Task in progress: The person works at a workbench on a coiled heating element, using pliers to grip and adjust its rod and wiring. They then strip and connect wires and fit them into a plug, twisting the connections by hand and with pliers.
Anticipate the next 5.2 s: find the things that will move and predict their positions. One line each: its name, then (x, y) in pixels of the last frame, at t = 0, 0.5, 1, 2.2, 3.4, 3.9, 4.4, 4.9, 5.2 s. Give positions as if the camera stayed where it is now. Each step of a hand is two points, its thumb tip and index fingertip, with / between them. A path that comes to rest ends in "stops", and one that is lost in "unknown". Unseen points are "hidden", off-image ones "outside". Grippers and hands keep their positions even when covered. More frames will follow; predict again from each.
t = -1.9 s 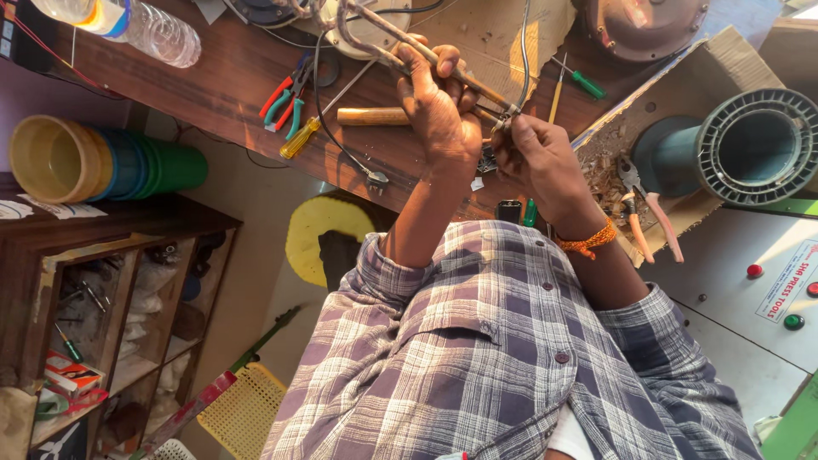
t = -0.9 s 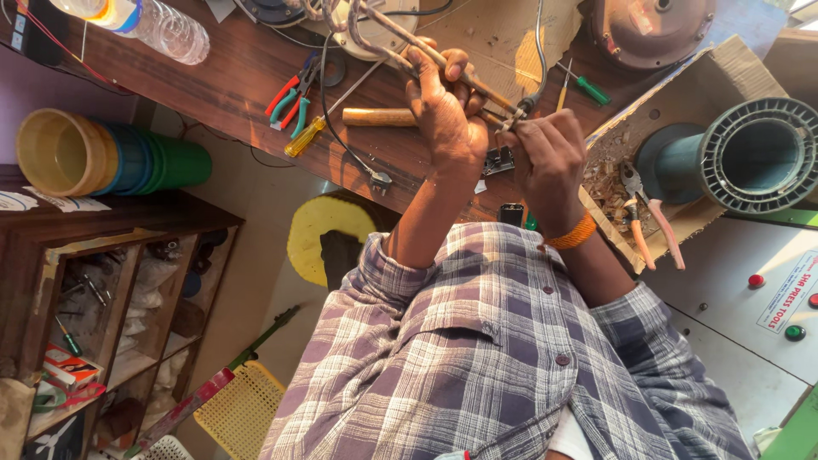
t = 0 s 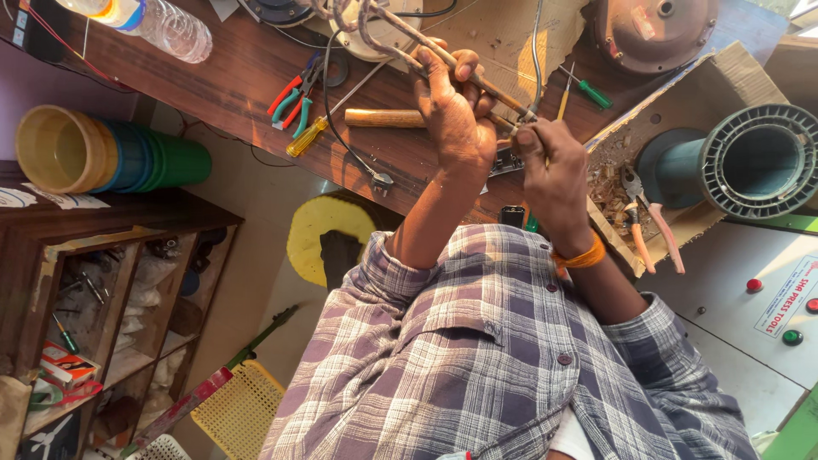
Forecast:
coiled metal heating element: (406, 36) (412, 36) (411, 37) (395, 62) (431, 6) (452, 12) (429, 21) (450, 24) (451, 25)
orange-handled combination pliers: (643, 212) (643, 212) (643, 212) (644, 208) (557, 192) (566, 204) (581, 175) (560, 204) (559, 195)
grey power cord: (536, 61) (534, 60) (535, 62) (530, 78) (532, 47) (530, 45) (532, 48) stops
left hand: (423, 51)/(442, 51) (422, 49)/(443, 47) (422, 52)/(444, 49) (389, 63)/(410, 58) (441, 22)/(456, 18) (454, 29)/(474, 30) (434, 36)/(454, 32) (442, 27)/(462, 19) (442, 32)/(462, 23)
right hand: (520, 128)/(520, 146) (541, 120)/(523, 152) (524, 128)/(523, 157) (635, 227)/(654, 200) (584, 245)/(539, 221) (594, 250)/(543, 227) (609, 221)/(596, 156) (596, 249)/(538, 209) (594, 233)/(535, 201)

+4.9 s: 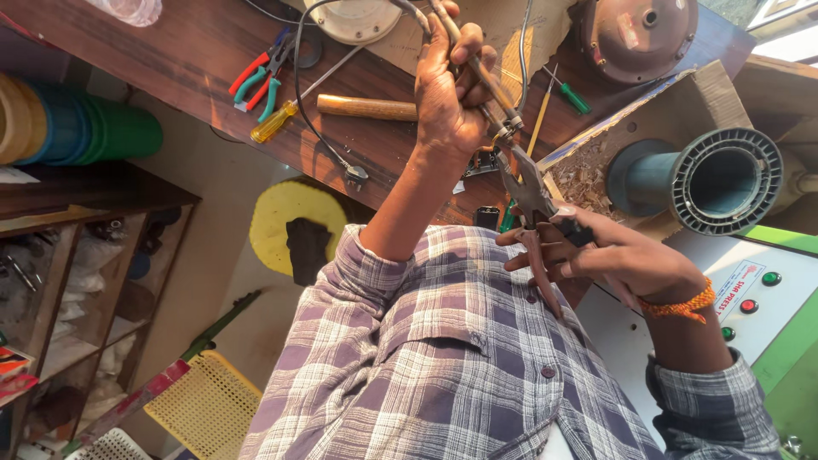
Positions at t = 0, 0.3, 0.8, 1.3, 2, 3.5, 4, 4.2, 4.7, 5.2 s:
coiled metal heating element: (437, 15) (438, 17) (445, 18) (498, 85) (424, 14) outside (413, 10) (413, 11) (439, 12) (447, 13)
orange-handled combination pliers: (542, 220) (542, 211) (541, 217) (562, 216) (564, 185) (546, 225) (550, 199) (550, 199) (536, 220) (540, 216)
grey power cord: (523, 56) (522, 54) (522, 55) (527, 86) (521, 52) (522, 44) (520, 51) stops
left hand: (428, 18)/(450, 12) (428, 24)/(450, 16) (435, 22)/(457, 11) (464, 48)/(472, 80) (422, 25)/(445, 13) (445, 26)/outside (422, 33)/(441, 17) (421, 33)/(440, 18) (436, 24)/(461, 6) (441, 25)/(467, 11)
right hand: (573, 265)/(518, 218) (573, 250)/(515, 210) (578, 258)/(521, 219) (585, 260)/(544, 221) (584, 223)/(570, 160) (570, 272)/(530, 247) (560, 235)/(564, 184) (569, 230)/(557, 176) (568, 268)/(520, 227) (570, 262)/(533, 223)

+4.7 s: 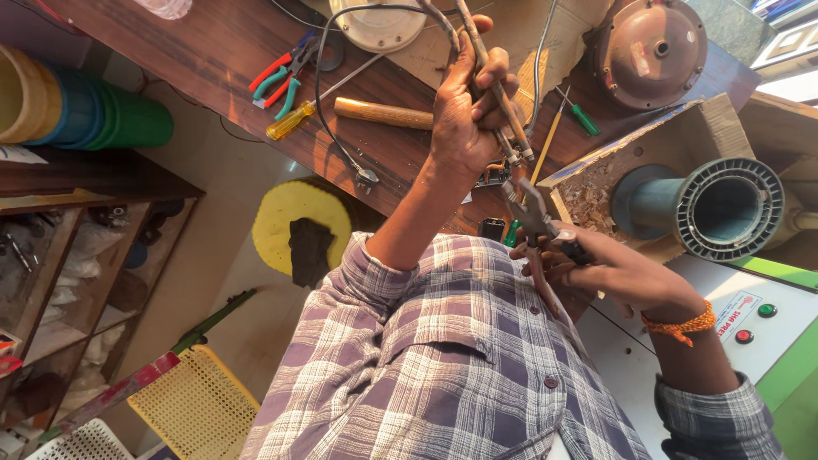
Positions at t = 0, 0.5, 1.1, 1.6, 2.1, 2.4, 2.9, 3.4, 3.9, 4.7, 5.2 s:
coiled metal heating element: (463, 26) (471, 27) (469, 36) (473, 34) (473, 37) (459, 43) (462, 37) stops
orange-handled combination pliers: (542, 233) (547, 229) (561, 226) (554, 232) (559, 235) (571, 218) (573, 207) (554, 234) (552, 233) (557, 237) (564, 239)
left hand: (459, 37)/(485, 22) (464, 39)/(490, 27) (465, 43)/(490, 34) (466, 42)/(491, 33) (469, 44)/(494, 35) (461, 52)/(481, 43) (453, 41)/(477, 30) (452, 41)/(477, 27) (458, 42)/(479, 22) (455, 42)/(479, 32) (454, 43)/(479, 31)
right hand: (571, 282)/(526, 239) (573, 277)/(539, 237) (564, 259)/(552, 219) (578, 277)/(534, 233) (574, 266)/(547, 236) (568, 258)/(570, 210) (579, 243)/(556, 192) (571, 283)/(523, 240) (563, 273)/(529, 244) (578, 275)/(524, 234) (567, 261)/(527, 242)

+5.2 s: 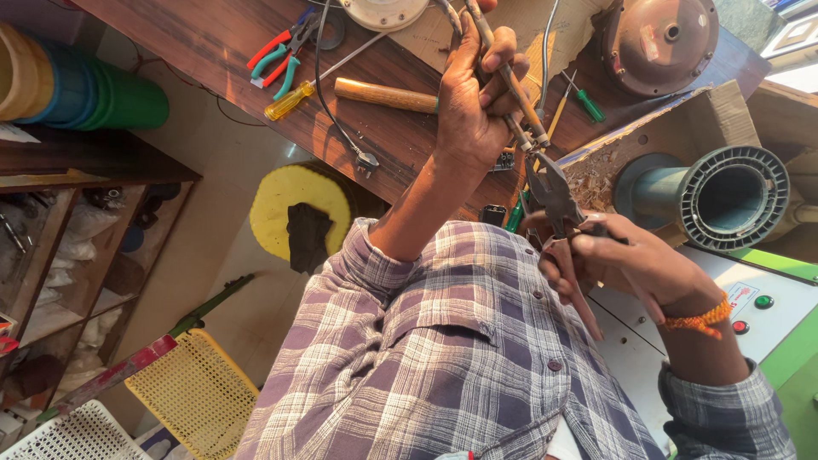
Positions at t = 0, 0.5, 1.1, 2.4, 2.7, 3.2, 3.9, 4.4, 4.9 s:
coiled metal heating element: (473, 15) (436, 19) (466, 17) (357, 14) (359, 23) (373, 23) (376, 22) (377, 23) (380, 39)
orange-handled combination pliers: (567, 225) (584, 170) (557, 219) (626, 211) (603, 226) (619, 226) stops
grey power cord: (544, 56) (542, 57) (545, 55) (522, 79) (531, 72) (547, 58) (559, 55) (532, 72) (530, 71)
left hand: (460, 20)/(487, 8) (429, 23)/(452, 13) (451, 16)/(472, 25) (365, 35)/(378, 18) (382, 47)/(373, 32) (382, 33)/(400, 20) (385, 29)/(404, 19) (379, 32)/(400, 22) (386, 46)/(403, 36)
right hand: (570, 247)/(529, 228) (593, 197)/(593, 153) (580, 267)/(526, 228) (608, 232)/(640, 201) (593, 226)/(611, 214) (518, 135)/(503, 145) (494, 127)/(504, 125) (585, 110)/(579, 107) (534, 99)/(538, 94)

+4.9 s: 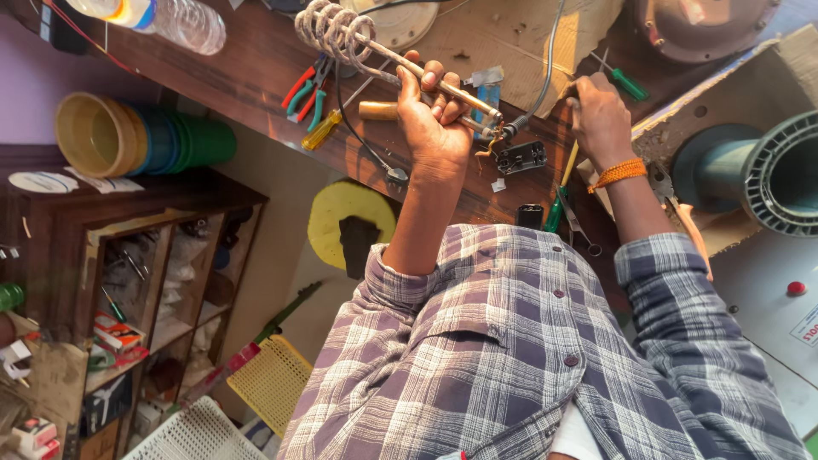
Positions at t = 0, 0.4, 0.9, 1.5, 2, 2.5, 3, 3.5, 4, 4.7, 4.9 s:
coiled metal heating element: (391, 61) (396, 73) (397, 77) (400, 74) (394, 82) (431, 65) (403, 77) (394, 80) (403, 83) (397, 92) (381, 81)
grey power cord: (550, 64) (543, 49) (542, 56) (550, 31) (558, 42) (554, 50) (599, 84) (605, 103) (591, 122) (560, 61) (560, 61)
left hand: (398, 66)/(412, 54) (401, 75)/(415, 63) (404, 80)/(418, 67) (403, 78)/(417, 66) (397, 81)/(412, 72) (434, 60)/(452, 51) (406, 71)/(418, 68) (394, 84)/(407, 75) (401, 86)/(420, 78) (393, 100)/(409, 83) (380, 93)/(397, 74)
right hand: (562, 89)/(566, 83) (551, 84)/(555, 75) (546, 73)/(548, 51) (493, 136)/(489, 124) (494, 137)/(499, 127) (510, 147)/(516, 141) (630, 138)/(635, 133) (608, 173)/(617, 168) (574, 182)/(581, 168) (658, 234)/(685, 205) (666, 234)/(682, 221)

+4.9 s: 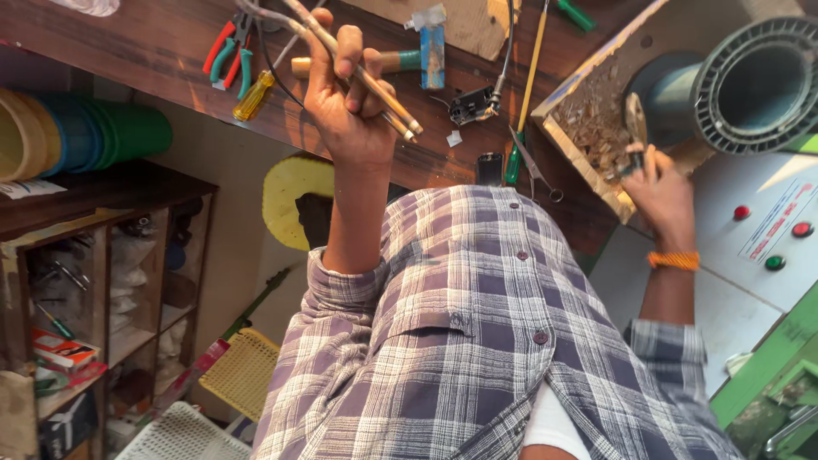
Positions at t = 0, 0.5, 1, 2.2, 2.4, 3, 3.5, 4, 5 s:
coiled metal heating element: (304, 23) (407, 26) outside outside outside outside outside outside outside
orange-handled combination pliers: (642, 153) (616, 175) (559, 156) (556, 172) (555, 176) (551, 194) (541, 197) (541, 205) (538, 185)
left hand: (306, 39)/(321, 12) outside/(384, 5) outside outside outside outside outside outside outside
right hand: (623, 172)/(637, 158) (603, 184)/(588, 165) (563, 201)/(530, 165) (576, 224)/(532, 189) (576, 230)/(530, 194) (574, 236)/(512, 210) (592, 220)/(523, 226) (578, 243)/(525, 227) (537, 236)/(529, 209)

